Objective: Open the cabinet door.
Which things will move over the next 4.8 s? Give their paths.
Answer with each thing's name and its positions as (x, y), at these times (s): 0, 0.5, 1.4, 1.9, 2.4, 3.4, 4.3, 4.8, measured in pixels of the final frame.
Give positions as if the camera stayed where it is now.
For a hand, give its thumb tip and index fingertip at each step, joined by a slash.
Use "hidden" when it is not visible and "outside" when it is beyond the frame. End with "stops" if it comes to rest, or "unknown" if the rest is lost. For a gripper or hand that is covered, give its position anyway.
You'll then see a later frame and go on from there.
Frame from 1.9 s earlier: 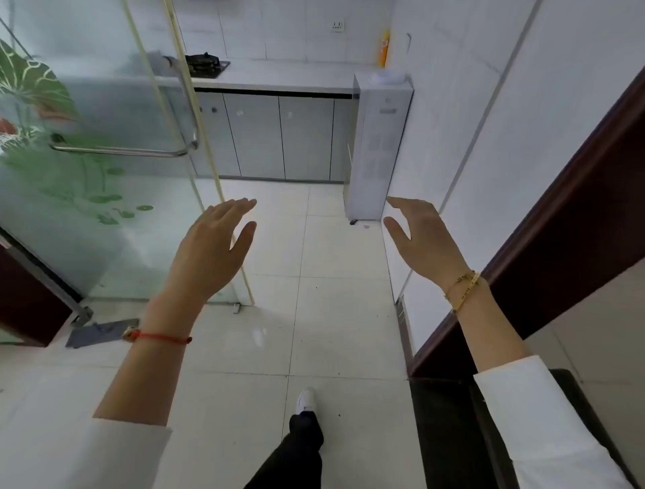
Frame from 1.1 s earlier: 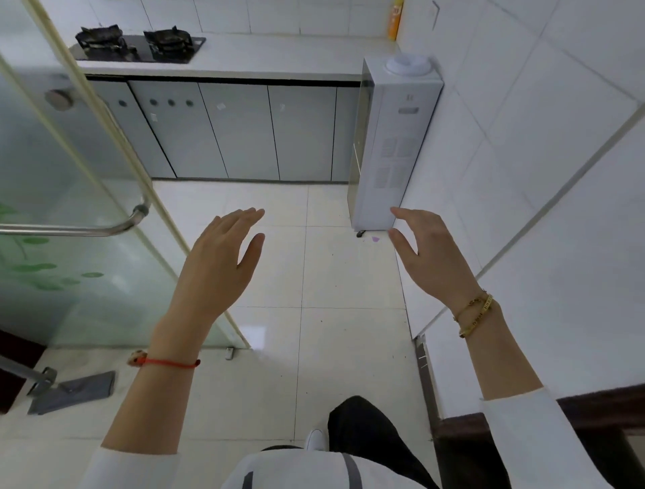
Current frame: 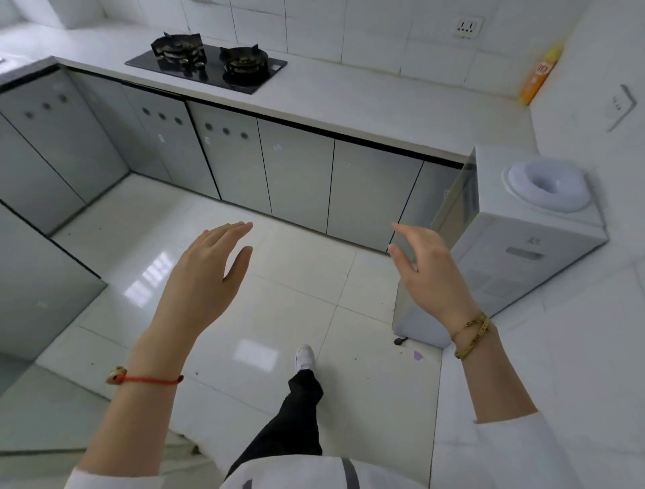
left hand: (245, 250)/(247, 227) (247, 123)/(249, 112) (287, 75)/(287, 72) (300, 77)/(300, 78) (299, 122)/(299, 120) (318, 143)/(321, 139) (321, 140)/(324, 139) (315, 164)/(306, 151)
right hand: (392, 245)/(393, 226) (354, 124)/(357, 115) (348, 77)/(349, 74) (346, 83)/(345, 82) (338, 119)/(338, 116) (338, 148)/(339, 140) (332, 149)/(334, 137) (319, 160)/(318, 147)

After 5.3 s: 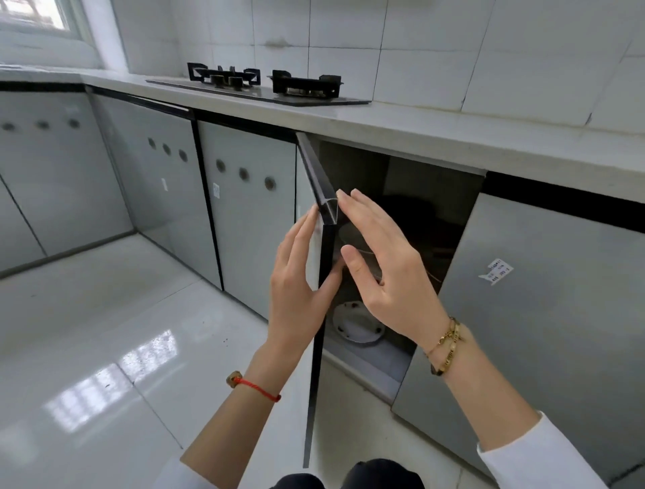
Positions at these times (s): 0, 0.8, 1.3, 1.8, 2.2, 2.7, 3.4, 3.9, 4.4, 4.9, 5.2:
gray cabinet door with black trim: (313, 292) (257, 280) (242, 266) (240, 268) (233, 238) stops
gray cabinet door with black trim: (524, 333) (524, 333) (524, 333) (524, 333) (524, 333) (524, 333) (558, 319) (545, 338) (531, 387) outside outside
left hand: (342, 257)/(313, 211) (178, 243)/(155, 204) (122, 230)/(104, 184) (140, 232)/(116, 191) (263, 227)/(260, 196) (400, 231)/(403, 202) (470, 220)/(474, 208) (470, 241)/(472, 221) (506, 322)/(522, 283) outside outside
right hand: (342, 244)/(343, 196) (175, 214)/(164, 167) (118, 199)/(110, 146) (171, 201)/(170, 156) (306, 212)/(310, 173) (440, 218)/(455, 182) (478, 214)/(496, 176) (480, 230)/(498, 188) (531, 300)/(576, 246) outside unknown

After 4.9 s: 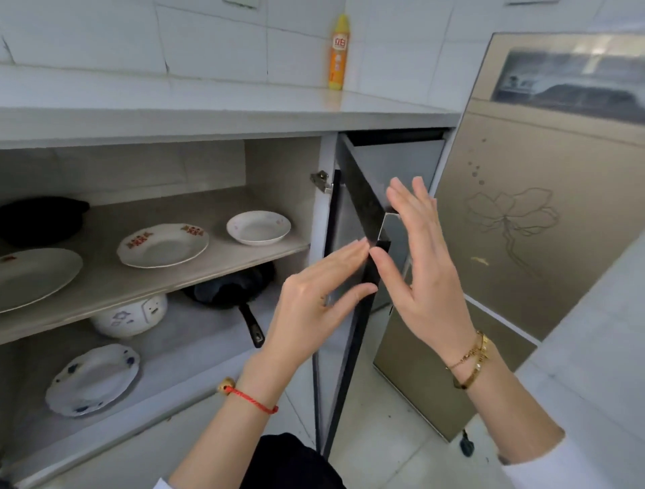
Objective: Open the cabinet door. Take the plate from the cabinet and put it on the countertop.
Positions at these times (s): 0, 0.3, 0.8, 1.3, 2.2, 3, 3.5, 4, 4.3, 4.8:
gray cabinet door with black trim: (351, 297) (375, 288) (400, 282) (403, 275) (390, 312) stops
white deep plate with orange fruit print: (25, 277) (25, 277) (25, 277) (25, 277) (25, 277) (25, 277) (25, 277) (15, 272) (19, 273) (12, 275)
left hand: (373, 286)/(365, 244) (431, 284)/(423, 243) (489, 285)/(489, 234) (500, 280)/(500, 229) (325, 249)/(315, 201) outside outside outside outside outside
right hand: (378, 239)/(396, 189) (444, 241)/(471, 192) (523, 229)/(535, 191) (536, 223)/(550, 186) (391, 211)/(397, 166) (136, 255)/(132, 229) (71, 256)/(72, 239) (68, 260)/(73, 245) (72, 260)/(76, 252) (74, 263)/(71, 255)

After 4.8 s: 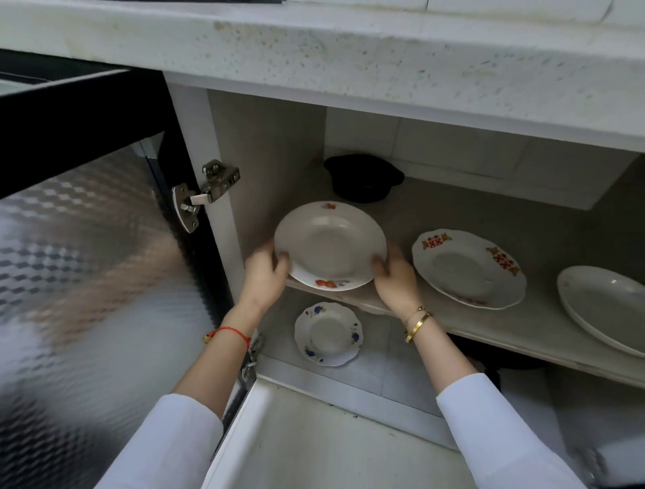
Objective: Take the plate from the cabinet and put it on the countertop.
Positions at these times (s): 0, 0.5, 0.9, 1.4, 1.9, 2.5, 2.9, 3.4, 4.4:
white deep plate with orange fruit print: (330, 245) (337, 327) (334, 410) (314, 388) (251, 309) hidden hidden outside outside
left hand: (285, 253)/(290, 246) (270, 345)/(280, 310) (252, 442)/(259, 393) (230, 428)/(227, 375) unknown
right hand: (375, 256)/(374, 243) (402, 348)/(402, 315) (414, 439)/(416, 389) (402, 401)/(394, 358) (526, 329)/(477, 243) unknown

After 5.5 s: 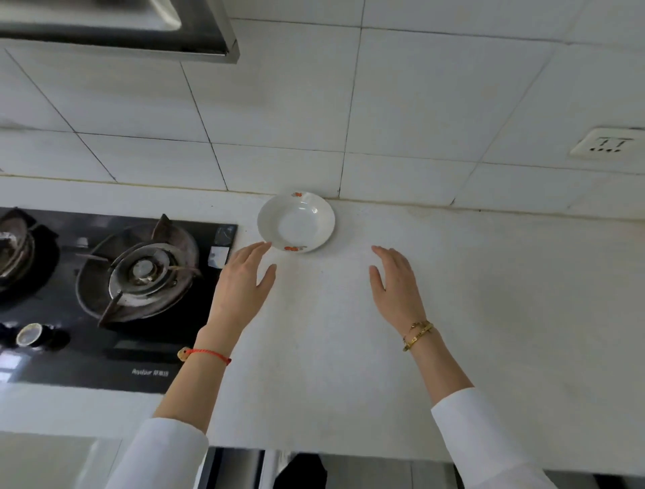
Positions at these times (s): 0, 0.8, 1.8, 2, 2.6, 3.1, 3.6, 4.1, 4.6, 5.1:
scalloped white plate with red patterns: (388, 398) (388, 398) (388, 398) (388, 398) (388, 398) (388, 398) (388, 398) (383, 373) (383, 382) (378, 445)
left hand: (273, 268)/(268, 243) outside outside outside outside (348, 440)/(347, 425) (351, 409)/(348, 393) (356, 371)/(348, 364) (355, 382)/(354, 376) (347, 446)/(348, 432)
right hand: (374, 267)/(374, 248) outside outside outside outside (418, 444)/(418, 428) (414, 405)/(416, 392) (407, 375)/(412, 367) (407, 385)/(406, 380) (405, 443)/(403, 432)

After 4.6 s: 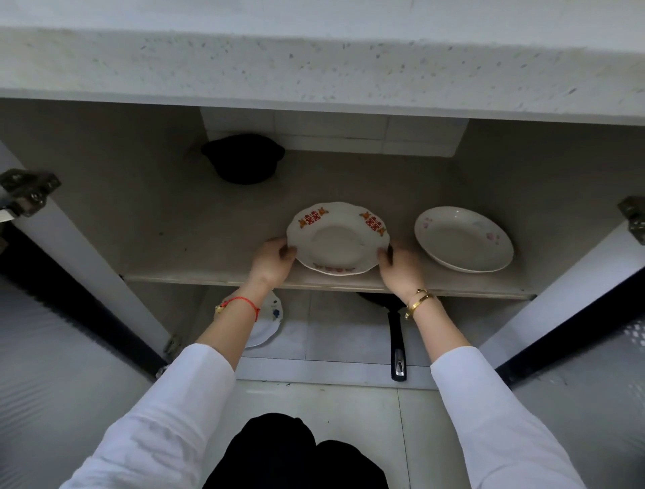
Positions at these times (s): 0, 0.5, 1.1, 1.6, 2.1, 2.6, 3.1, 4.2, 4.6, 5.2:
scalloped white plate with red patterns: (338, 238) (315, 290) (283, 331) (256, 299) hidden hidden hidden outside outside outside
left hand: (293, 246)/(295, 246) (256, 304)/(262, 285) (220, 354)/(225, 325) (176, 345)/(186, 310) unknown
right hand: (381, 248)/(381, 253) (373, 303)/(370, 290) (353, 343)/(355, 310) (350, 334)/(357, 299) unknown

